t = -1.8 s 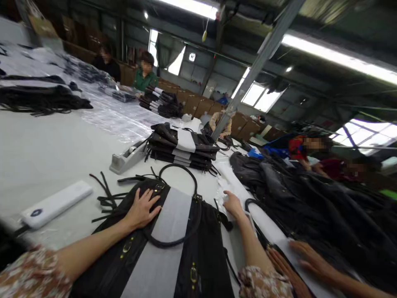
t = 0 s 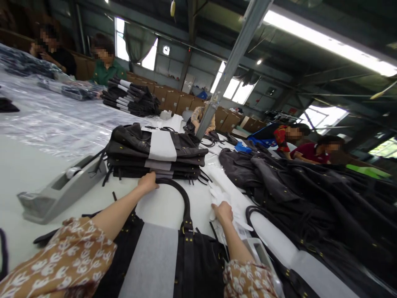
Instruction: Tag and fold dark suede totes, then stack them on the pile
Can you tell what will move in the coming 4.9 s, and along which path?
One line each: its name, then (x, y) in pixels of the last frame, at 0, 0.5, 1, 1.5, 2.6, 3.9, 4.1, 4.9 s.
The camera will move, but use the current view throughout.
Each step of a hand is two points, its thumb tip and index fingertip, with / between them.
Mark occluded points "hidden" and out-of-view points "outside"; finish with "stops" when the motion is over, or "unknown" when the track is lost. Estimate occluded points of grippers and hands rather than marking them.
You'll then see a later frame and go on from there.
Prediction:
dark suede tote with white band: (155, 269) (153, 272) (150, 273) (150, 273) (148, 288) outside (145, 297) (148, 275)
small white handle wrap strip: hidden (227, 196) (183, 210) (167, 180) (183, 161) (184, 167) (180, 158) (172, 172)
left hand: (159, 186)/(155, 179) (185, 163)/(172, 165) (185, 157)/(173, 163) (181, 162)/(173, 166) (184, 154)/(182, 156) (186, 155)/(186, 155) (182, 146)/(183, 148) (151, 195)/(156, 182)
right hand: (214, 204)/(218, 205) (226, 193)/(227, 191) (181, 197)/(177, 211) (171, 164)/(170, 169) (183, 157)/(182, 161) (186, 156)/(189, 152) (183, 162)/(180, 163) (176, 181)/(171, 177)

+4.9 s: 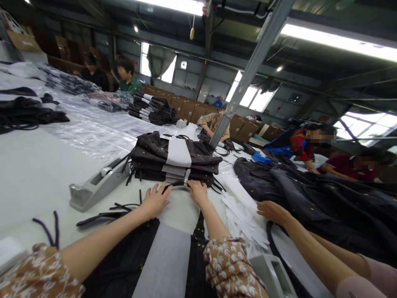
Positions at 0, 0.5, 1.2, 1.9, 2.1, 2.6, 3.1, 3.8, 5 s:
dark suede tote with white band: (161, 277) (161, 280) (155, 294) outside stops
white hang tag: hidden hidden hidden hidden hidden (242, 278) outside outside (153, 277)
left hand: (167, 199)/(171, 187) (166, 186)/(167, 182) (150, 190)/(154, 190) (115, 269)/(124, 236) (114, 275)/(122, 241) outside/(127, 278) outside/(128, 281) outside (137, 215)/(148, 212)
right hand: (190, 188)/(185, 184) (186, 186)/(186, 184) (191, 202)/(195, 195) (156, 279)/(166, 247) (164, 287)/(171, 254) (232, 252)/(233, 257) (200, 267)/(197, 272) outside (146, 215)/(143, 220)

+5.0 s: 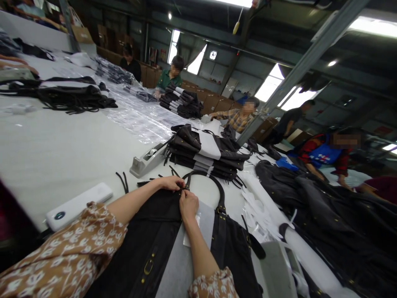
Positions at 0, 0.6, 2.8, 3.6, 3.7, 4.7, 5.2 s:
white hang tag: (189, 233) (186, 215) (176, 186) (158, 210) (154, 219) (153, 223) (154, 224)
bunch of white foam sheets: hidden hidden (304, 230) (304, 230) (304, 230) (279, 195) (307, 186)
left hand: (177, 189)/(184, 190) (183, 181)/(180, 182) (181, 166)/(183, 168) (160, 205)/(163, 193) (157, 214)/(161, 201) (154, 220)/(154, 204) (155, 220)/(153, 207)
right hand: (185, 191)/(181, 194) (187, 185)/(185, 184) (181, 185)/(178, 181) (181, 201)/(181, 192) (182, 202)/(181, 192) (292, 205)/(284, 198) (326, 207)/(319, 200)

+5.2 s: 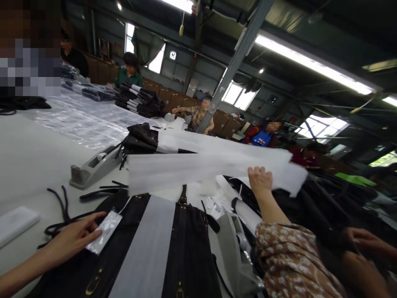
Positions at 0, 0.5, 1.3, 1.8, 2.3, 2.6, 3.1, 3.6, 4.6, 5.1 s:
dark suede tote with white band: (149, 247) (149, 247) (149, 247) (149, 247) (141, 264) (141, 265) (137, 269) (141, 266) (141, 266) (138, 278)
white hang tag: (104, 232) (100, 230) (84, 237) (85, 242) (117, 223) (131, 216) (153, 210) (142, 231) stops
bunch of white foam sheets: (239, 161) (237, 179) (244, 193) stops
left hand: (103, 227)/(105, 214) (101, 230)/(106, 212) (86, 244)/(96, 223) (112, 219)/(104, 218) unknown
right hand: (251, 174)/(248, 171) (227, 191)/(232, 193) (188, 193)/(190, 194) (162, 211)/(168, 206) (161, 211)/(161, 213) (164, 210)/(159, 210) (154, 217)/(156, 214) (165, 230)/(171, 224) outside/(208, 297) outside

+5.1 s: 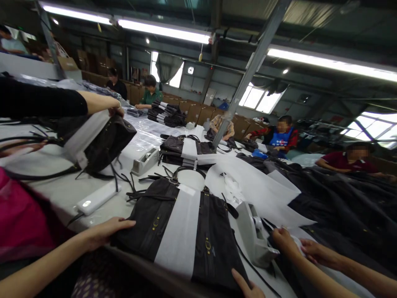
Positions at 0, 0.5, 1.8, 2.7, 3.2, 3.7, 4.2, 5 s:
dark suede tote with white band: (181, 230) (178, 241) (184, 237) (197, 176) (192, 145) stops
left hand: (135, 222)/(135, 220) (116, 241)/(123, 246) (171, 194)/(168, 193) (178, 130)/(178, 126) (187, 149)/(187, 141) (182, 151)/(184, 146) stops
right hand: (234, 268)/(229, 265) (277, 230)/(264, 214) (307, 224)/(295, 216) (234, 191)/(237, 188) (208, 150)/(209, 150) unknown

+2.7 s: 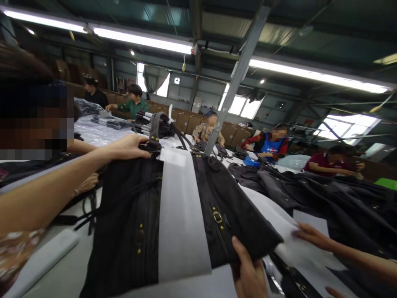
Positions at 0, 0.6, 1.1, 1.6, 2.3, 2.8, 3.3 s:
dark suede tote with white band: (181, 215) (178, 161) stops
long white foam strip: hidden hidden hidden (194, 207) (197, 201) (210, 237) (181, 251)
left hand: (151, 153)/(153, 147) (171, 168)/(172, 157) (166, 170)/(168, 164) (166, 171)/(168, 166) (166, 172)/(167, 167) (167, 181)/(166, 173) (169, 260)/(169, 241)
right hand: (232, 240)/(235, 227) (196, 166)/(197, 166) unknown

